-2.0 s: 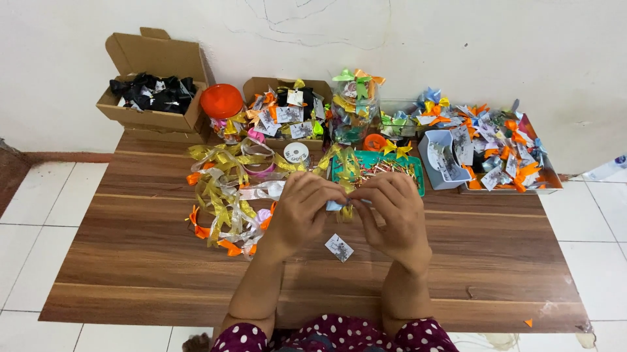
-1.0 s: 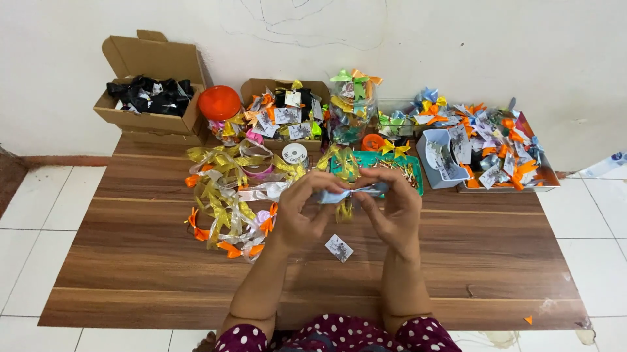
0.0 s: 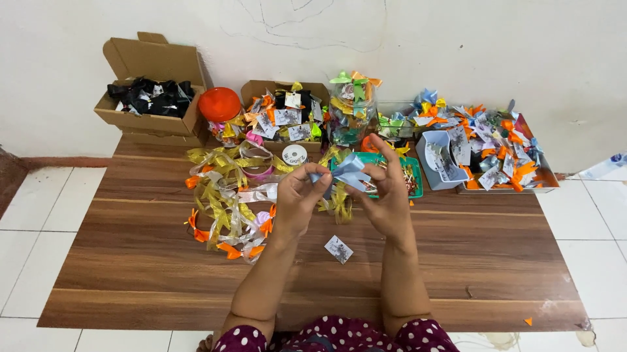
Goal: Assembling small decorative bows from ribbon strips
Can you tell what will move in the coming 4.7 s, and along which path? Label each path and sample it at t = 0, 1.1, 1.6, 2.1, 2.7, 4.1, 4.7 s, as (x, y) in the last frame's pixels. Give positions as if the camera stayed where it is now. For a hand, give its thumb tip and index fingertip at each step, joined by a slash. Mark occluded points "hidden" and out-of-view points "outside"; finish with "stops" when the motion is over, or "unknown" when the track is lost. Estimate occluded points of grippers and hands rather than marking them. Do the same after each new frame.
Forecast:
light blue ribbon bow: (336, 175) (334, 172) (351, 201) (330, 169) (352, 174) (346, 170) (340, 166)
left hand: (331, 177)/(330, 176) (332, 170)/(331, 171) (348, 203)/(346, 200) (323, 169)/(322, 167) (348, 183)/(342, 166) (341, 173)/(339, 170) (335, 168)/(331, 168)
right hand: (345, 188)/(377, 134) (338, 184)/(366, 146) (359, 186)/(360, 184) (342, 193)/(342, 192) (355, 173)/(362, 165) (352, 176)/(375, 145) (338, 179)/(342, 177)

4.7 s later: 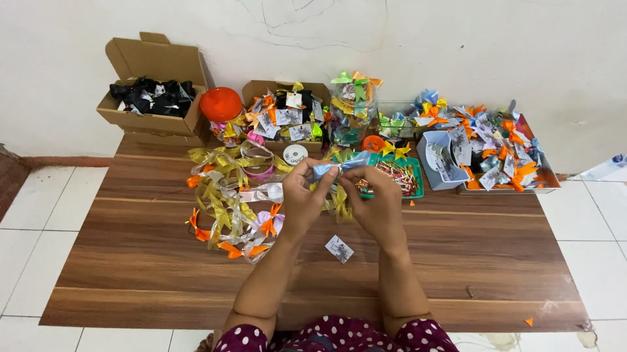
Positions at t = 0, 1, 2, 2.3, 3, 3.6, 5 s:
light blue ribbon bow: (340, 167) (359, 190) (339, 174) (340, 177) (345, 177) (345, 174) (345, 185)
left hand: (335, 169)/(331, 169) (352, 188)/(353, 188) (345, 180)/(340, 172) (342, 182)/(340, 175) (344, 181)/(342, 176) (346, 180)/(342, 175) (346, 189)/(337, 182)
right hand: (337, 180)/(342, 178) (371, 172)/(383, 162) (353, 177)/(365, 162) (353, 172)/(368, 160) (351, 169)/(359, 148) (352, 168)/(359, 147) (351, 177)/(350, 167)

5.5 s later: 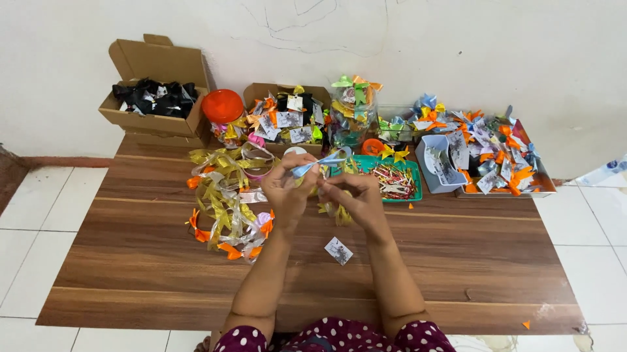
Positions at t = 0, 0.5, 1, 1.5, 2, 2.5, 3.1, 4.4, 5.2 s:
light blue ribbon bow: (317, 164) (327, 169) (343, 177) (353, 195) (353, 186) (351, 183) (358, 200) (346, 181) (333, 166)
left hand: (315, 165)/(308, 165) (326, 169)/(318, 166) (343, 179)/(337, 175) (352, 198)/(350, 195) (351, 189)/(344, 187) (351, 184)/(343, 181) (357, 201)/(350, 194) (343, 184)/(339, 179) (331, 169)/(322, 168)
right hand: (323, 189)/(320, 186) (333, 200)/(332, 186) (362, 184)/(347, 192) (355, 186)/(359, 185) (349, 190)/(353, 177) (356, 187)/(359, 168) (384, 182)/(364, 194) (354, 177)/(353, 175) (339, 179)/(343, 186)

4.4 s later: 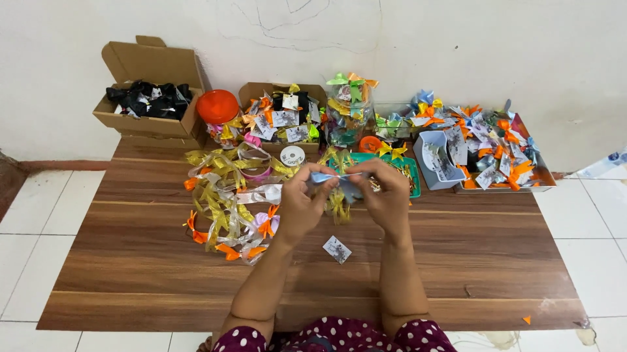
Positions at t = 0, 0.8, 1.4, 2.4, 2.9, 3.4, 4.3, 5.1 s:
light blue ribbon bow: (340, 179) (326, 165) (328, 171) (333, 170) (341, 183) (347, 191) (347, 179) (346, 186)
left hand: (337, 182)/(333, 178) (324, 168)/(316, 167) (328, 175)/(320, 176) (334, 173)/(323, 170) (347, 182)/(347, 179) (342, 189)/(345, 188) (346, 181)/(337, 179) (351, 182)/(345, 179)
right hand: (347, 175)/(346, 173) (333, 177)/(337, 184) (333, 183)/(332, 179) (348, 177)/(333, 184) (355, 169)/(351, 179) (348, 173)/(351, 181) (355, 177)/(358, 162) (357, 175)/(355, 178)

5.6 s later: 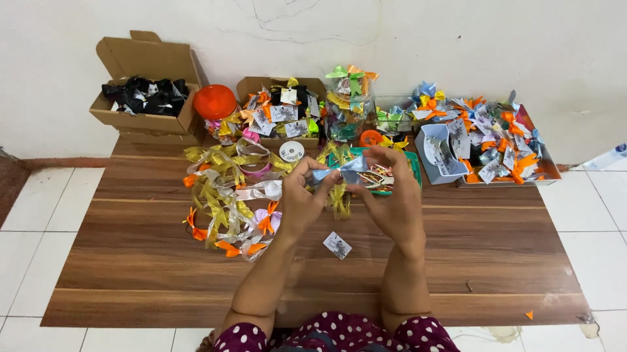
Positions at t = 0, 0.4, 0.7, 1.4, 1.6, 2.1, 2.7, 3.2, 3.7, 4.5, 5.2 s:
light blue ribbon bow: (339, 171) (338, 169) (334, 166) (336, 168) (332, 168) (328, 163) (330, 160) (327, 168) (340, 172) (342, 175) (339, 176)
left hand: (339, 172)/(331, 173) (337, 171)/(329, 173) (334, 169)/(330, 170) (338, 174)/(336, 169) (331, 171)/(331, 170) (321, 169)/(318, 164) (328, 165)/(323, 157) (326, 168)/(323, 166) (337, 176)/(337, 174) stops
right hand: (347, 184)/(371, 147) (353, 165)/(369, 136) (337, 176)/(342, 172) (337, 172)/(342, 176) (331, 174)/(340, 179) (338, 167)/(367, 136) (323, 181)/(350, 134) (342, 171)/(364, 129) (347, 174)/(357, 142) (340, 183)/(363, 139) (333, 183)/(355, 139)

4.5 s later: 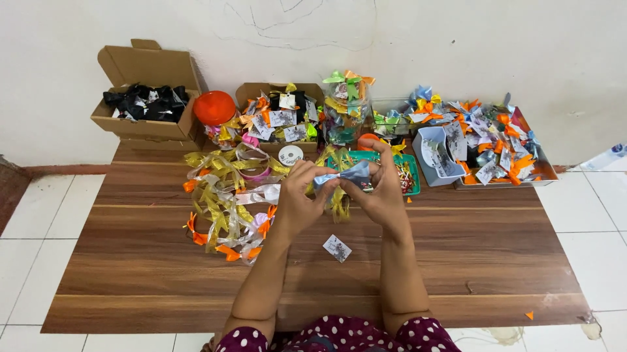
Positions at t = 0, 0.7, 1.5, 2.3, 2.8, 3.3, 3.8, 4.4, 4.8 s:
light blue ribbon bow: (341, 176) (338, 177) (339, 174) (329, 165) (321, 163) stops
left hand: (339, 178)/(337, 173) (335, 178)/(334, 177) (337, 181)/(336, 177) (328, 167)/(326, 164) (318, 166)/(317, 162) stops
right hand: (339, 184)/(361, 141) (332, 184)/(353, 140) (346, 176)/(346, 143) (327, 189)/(347, 136) (407, 154)/(416, 141) (455, 164)/(457, 163) (448, 156)/(447, 154) (439, 157)/(442, 155) (438, 154)/(441, 152)

